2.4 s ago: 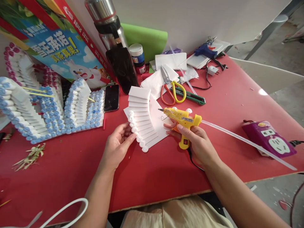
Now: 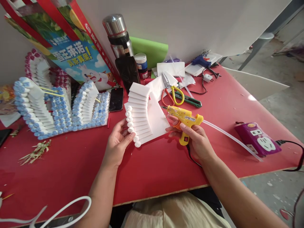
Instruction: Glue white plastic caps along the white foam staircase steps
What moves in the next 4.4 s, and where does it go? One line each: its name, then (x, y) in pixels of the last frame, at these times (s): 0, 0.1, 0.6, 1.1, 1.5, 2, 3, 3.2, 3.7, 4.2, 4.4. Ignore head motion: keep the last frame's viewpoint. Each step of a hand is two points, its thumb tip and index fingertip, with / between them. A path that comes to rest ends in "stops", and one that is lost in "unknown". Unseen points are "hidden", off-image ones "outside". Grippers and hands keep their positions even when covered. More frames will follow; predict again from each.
yellow hot glue gun: (186, 118) (188, 117) (204, 116) (212, 117) (217, 118) (216, 122) stops
left hand: (136, 132)/(130, 117) (136, 132)/(130, 117) (136, 143)/(135, 120) (141, 143)/(138, 122) (138, 139)/(137, 125) (137, 139)/(137, 127) (139, 139)/(139, 142) (139, 138)/(139, 142) (140, 136)/(138, 144) stops
right hand: (182, 123)/(175, 122) (184, 122)/(177, 120) (198, 121)/(193, 119) unknown

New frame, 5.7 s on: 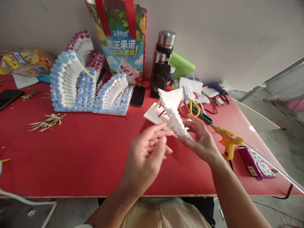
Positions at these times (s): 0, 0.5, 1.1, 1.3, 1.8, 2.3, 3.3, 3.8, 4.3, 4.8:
yellow hot glue gun: (228, 138) (228, 138) (228, 138) (228, 138) (230, 136) (257, 141) (231, 144) (229, 147) stops
white foam staircase model: (171, 114) (176, 115) (171, 124) (160, 117) (166, 115) (169, 116) (175, 118) stops
left hand: (166, 136)/(166, 124) (143, 116)/(148, 121) (162, 136)/(162, 127) (158, 132)/(155, 119) (165, 127)/(160, 115) (169, 129)/(163, 118) (175, 133)/(169, 121) stops
right hand: (180, 138)/(189, 115) (193, 138)/(194, 112) (199, 144)/(204, 112) (223, 146)/(225, 140) (226, 145)/(230, 147) (239, 144)/(232, 141) (218, 152)/(211, 150) (216, 153)/(218, 151) (219, 153)/(223, 155) (216, 153)/(221, 156)

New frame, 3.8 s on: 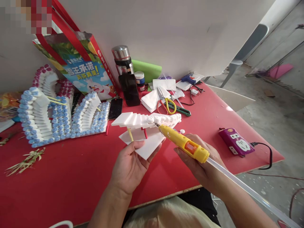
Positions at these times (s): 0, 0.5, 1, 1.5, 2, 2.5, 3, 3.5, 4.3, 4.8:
yellow hot glue gun: (184, 143) (188, 143) (188, 143) (195, 139) (190, 143) (194, 143) (205, 141) (199, 142) (195, 143) (196, 142)
left hand: (144, 142)/(142, 129) (145, 140)/(144, 129) (145, 140)/(142, 128) (144, 140)/(145, 130) (147, 140)/(141, 127) (146, 141)/(146, 130) (146, 142)/(151, 132) (147, 143)/(148, 133) (146, 142)/(144, 130) (145, 143)/(142, 130)
right hand: (178, 151)/(180, 148) (181, 150)/(185, 151) (180, 150)/(185, 153) (186, 150)/(186, 153) (181, 152)/(180, 151) (185, 155)/(185, 154) (193, 152)/(193, 153) (189, 151)/(189, 153) (187, 152)/(194, 158) (188, 153)/(193, 159)

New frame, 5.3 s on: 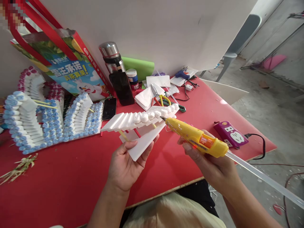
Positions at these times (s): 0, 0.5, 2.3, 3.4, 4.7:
right hand: (186, 147)/(183, 147) (186, 147)/(185, 150) (186, 150)/(184, 148) (181, 148)/(184, 143) (185, 145)/(185, 140)

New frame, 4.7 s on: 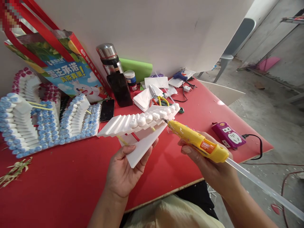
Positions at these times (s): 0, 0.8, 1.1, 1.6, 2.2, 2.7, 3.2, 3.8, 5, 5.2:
yellow hot glue gun: (198, 141) (196, 140) (196, 140) (196, 140) (203, 137) (205, 136) (203, 137) (201, 140) (209, 138) (210, 138)
right hand: (184, 147)/(183, 143) (182, 146)/(186, 147) (182, 146)/(186, 147) (184, 146)/(182, 144) (188, 144)/(186, 141) (190, 142)/(186, 139) (191, 144)/(190, 149) (188, 147)/(191, 152) unknown

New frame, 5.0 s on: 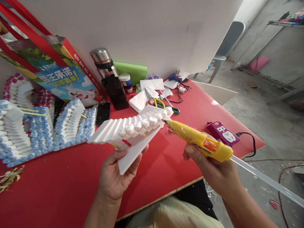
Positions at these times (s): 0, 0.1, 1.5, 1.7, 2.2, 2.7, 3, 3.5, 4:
yellow hot glue gun: (201, 139) (202, 138) hidden (201, 139) (211, 137) (208, 138) stops
left hand: (127, 152)/(135, 134) (127, 152)/(135, 134) (127, 154)/(130, 136) (126, 154)/(129, 136) (126, 154)/(128, 143) (126, 154)/(128, 143) (125, 155)/(127, 146) (125, 155)/(127, 144) (123, 155)/(128, 139)

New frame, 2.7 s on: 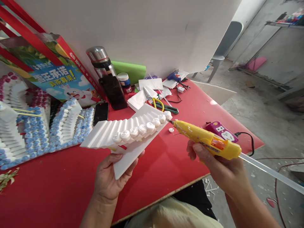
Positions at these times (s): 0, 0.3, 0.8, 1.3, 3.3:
yellow hot glue gun: (207, 139) (205, 138) (206, 138) (206, 139) (198, 126)
right hand: (194, 146)/(192, 147) (192, 145)/(193, 153) (192, 146)/(197, 157) (193, 145)/(194, 155) (201, 147)/(209, 136)

